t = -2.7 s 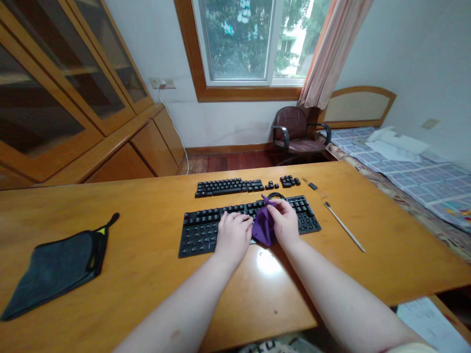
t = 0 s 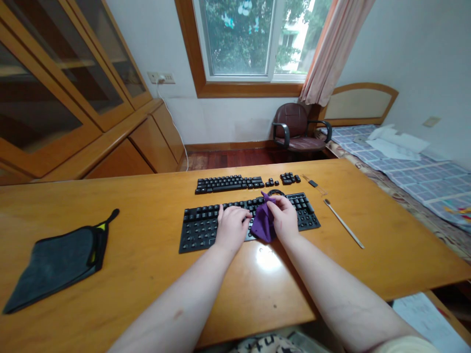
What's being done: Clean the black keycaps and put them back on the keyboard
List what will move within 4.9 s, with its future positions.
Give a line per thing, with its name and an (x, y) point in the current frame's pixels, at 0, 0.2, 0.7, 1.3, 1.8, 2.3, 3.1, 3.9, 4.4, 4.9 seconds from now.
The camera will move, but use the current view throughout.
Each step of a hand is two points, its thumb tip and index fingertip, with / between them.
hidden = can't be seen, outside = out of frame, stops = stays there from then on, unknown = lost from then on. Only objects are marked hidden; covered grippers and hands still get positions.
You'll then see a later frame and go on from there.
purple cleaning cloth: (263, 222) (263, 222) (263, 222) (263, 222) (263, 222) (263, 222) (262, 222) (264, 225) (258, 230) (257, 230)
right hand: (269, 202)/(269, 200) (269, 202)/(269, 200) (269, 202)/(269, 200) (269, 202)/(269, 200) (269, 202)/(269, 200) (269, 202)/(269, 200) (270, 202)/(270, 199) (276, 205)/(272, 206) (253, 214)/(248, 213) (253, 215)/(248, 215)

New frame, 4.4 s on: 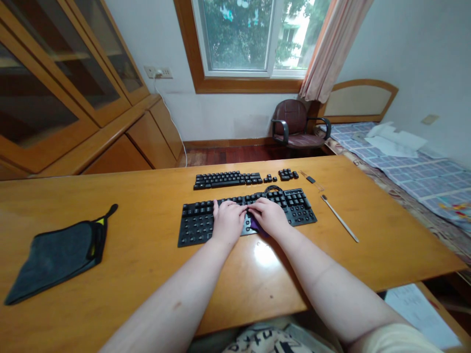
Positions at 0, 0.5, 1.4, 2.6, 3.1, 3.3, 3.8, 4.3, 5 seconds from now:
purple cleaning cloth: (255, 225) (255, 224) (258, 222) (257, 220) (258, 220) (258, 220) (259, 214) (253, 220) (249, 218)
black keycap: hidden hidden hidden hidden hidden hidden (257, 198) (245, 208) (245, 207)
left hand: (245, 213)/(250, 209) (245, 211)/(248, 208) (239, 212)/(241, 208) (239, 170)/(236, 170) (240, 170)/(237, 172) (241, 171)/(240, 171) (253, 201)/(254, 196) (242, 212)/(247, 206) (242, 210)/(244, 205)
right hand: (250, 209)/(246, 208) (250, 210)/(246, 210) (265, 205)/(256, 202) (265, 204)/(256, 201) (265, 203)/(256, 201) (265, 202)/(257, 199) (264, 203)/(262, 195) (252, 204)/(249, 202) (248, 209)/(249, 205)

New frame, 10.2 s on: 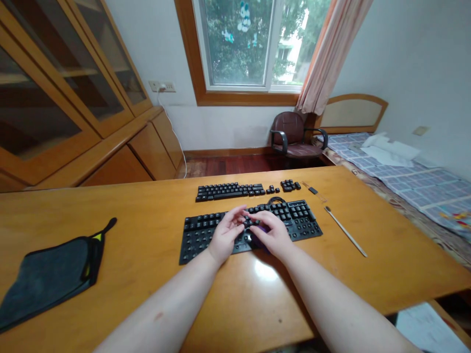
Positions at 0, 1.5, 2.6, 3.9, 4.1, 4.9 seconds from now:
left hand: (243, 226)/(244, 208) (238, 225)/(245, 224) (240, 230)/(248, 222) (240, 183)/(234, 183) (242, 183)/(238, 182) (241, 229)/(243, 222)
right hand: (253, 227)/(248, 218) (248, 225)/(244, 221) (253, 223)/(248, 223) (260, 218)/(254, 218) (260, 218)/(254, 218) (255, 221)/(258, 214)

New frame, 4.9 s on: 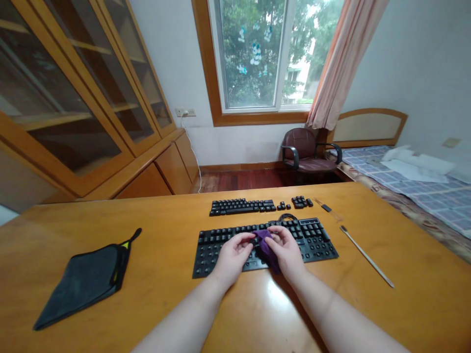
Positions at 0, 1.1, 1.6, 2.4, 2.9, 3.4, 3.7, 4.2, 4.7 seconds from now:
purple cleaning cloth: (267, 247) (262, 251) (262, 256) stops
right hand: (267, 238)/(269, 230) (261, 245)/(260, 241) (258, 251)/(257, 243) (258, 246)/(258, 244) (258, 246)/(257, 244) (258, 245)/(254, 238) (258, 248)/(257, 244) stops

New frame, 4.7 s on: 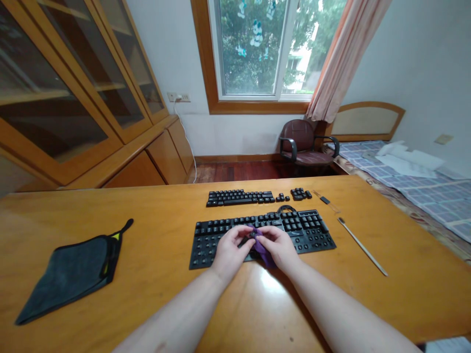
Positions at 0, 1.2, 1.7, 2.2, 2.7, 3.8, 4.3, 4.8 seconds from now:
purple cleaning cloth: (262, 250) (260, 246) (262, 246) (261, 249) (273, 236) (270, 238) stops
black keycap: (255, 232) (253, 238) (254, 240) (252, 234) (244, 235) (246, 235) (247, 235) hidden
right hand: (257, 237)/(255, 234) (256, 241)/(259, 238) (259, 235)/(265, 237) (258, 238)/(262, 238) (277, 222)/(281, 223) (272, 224)/(276, 225) stops

